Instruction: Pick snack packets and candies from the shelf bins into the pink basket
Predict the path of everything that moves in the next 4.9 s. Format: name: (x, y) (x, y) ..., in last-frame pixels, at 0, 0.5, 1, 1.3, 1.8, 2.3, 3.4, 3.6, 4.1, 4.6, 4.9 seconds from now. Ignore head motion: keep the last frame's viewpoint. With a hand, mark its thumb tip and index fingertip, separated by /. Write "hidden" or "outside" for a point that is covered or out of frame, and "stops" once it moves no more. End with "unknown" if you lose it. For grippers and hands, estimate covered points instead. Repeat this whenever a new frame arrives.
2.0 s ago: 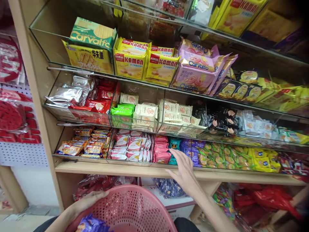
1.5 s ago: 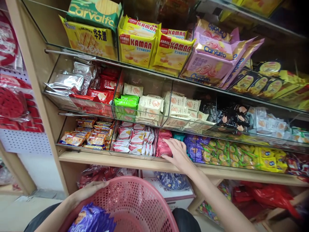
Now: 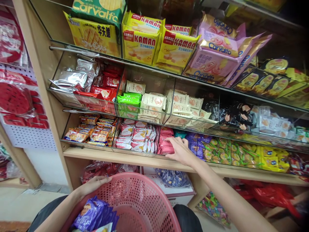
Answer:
pink plastic basket: hidden (122, 214) (124, 220) outside outside outside outside outside (121, 221) stops
bunch of pink snack packets: (167, 147) (169, 147) (173, 151) (152, 188) (138, 227) outside outside outside outside stops
right hand: (167, 154)/(165, 142) (169, 153)/(168, 141) (174, 158)/(176, 146) (154, 191)/(154, 178) outside/(138, 218) outside outside outside (130, 217)/(129, 203) (166, 144)/(178, 136) (164, 145)/(175, 137)

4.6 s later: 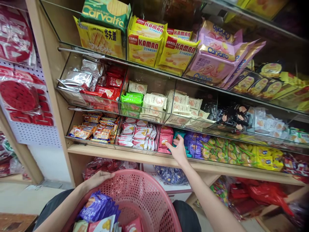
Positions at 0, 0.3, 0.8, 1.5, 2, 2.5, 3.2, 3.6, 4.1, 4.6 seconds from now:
pink plastic basket: (123, 211) (122, 212) (123, 213) outside outside (123, 222) (123, 207) (123, 205) (124, 206) hidden
pink snack packet: (166, 140) (165, 142) (168, 144) (139, 212) (133, 231) outside (137, 227) stops
pink snack packet: hidden hidden hidden hidden hidden (166, 130) (166, 130) (166, 130) (167, 131) (176, 137)
right hand: (166, 142)/(178, 134) (164, 143)/(175, 135) (166, 144)/(170, 142) (140, 210)/(144, 206) outside/(137, 224) outside/(140, 219) (172, 130)/(173, 133) (172, 129)/(172, 133) (173, 128)/(172, 130) (185, 138)/(184, 142)

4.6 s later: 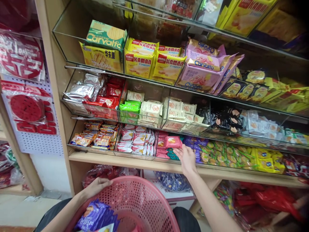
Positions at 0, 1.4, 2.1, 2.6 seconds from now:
pink snack packet: (173, 142) (142, 200) outside outside
right hand: (182, 143)/(181, 146) (178, 219)/(176, 218) outside outside

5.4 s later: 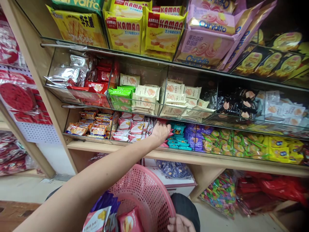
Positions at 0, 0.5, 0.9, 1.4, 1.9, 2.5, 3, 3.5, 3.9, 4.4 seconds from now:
pink plastic basket: hidden (115, 221) outside outside stops
bunch of pink snack packets: (166, 134) (163, 159) (141, 191) (143, 209) (147, 208) (147, 204) (142, 199) (148, 210) (145, 208) (139, 212)
left hand: (166, 131)/(167, 129) (169, 168)/(164, 157) (143, 199)/(148, 187) (147, 221)/(146, 206) (145, 226)/(151, 186) (145, 225)/(152, 183) (138, 197)/(144, 163) outside/(155, 192) (140, 227)/(153, 187) (131, 230)/(147, 190)

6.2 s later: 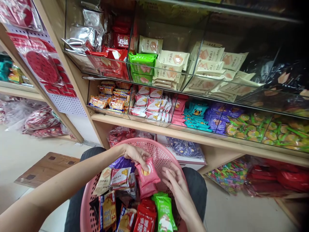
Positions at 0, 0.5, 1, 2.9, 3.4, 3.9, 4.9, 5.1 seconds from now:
bunch of pink snack packets: (147, 173) (146, 182) (146, 185) hidden hidden (144, 177) stops
left hand: (147, 175)/(148, 165) (146, 184)/(152, 172) (147, 189)/(151, 177) unknown
right hand: (169, 171)/(170, 163) (159, 175)/(162, 167) (152, 181)/(157, 168) unknown

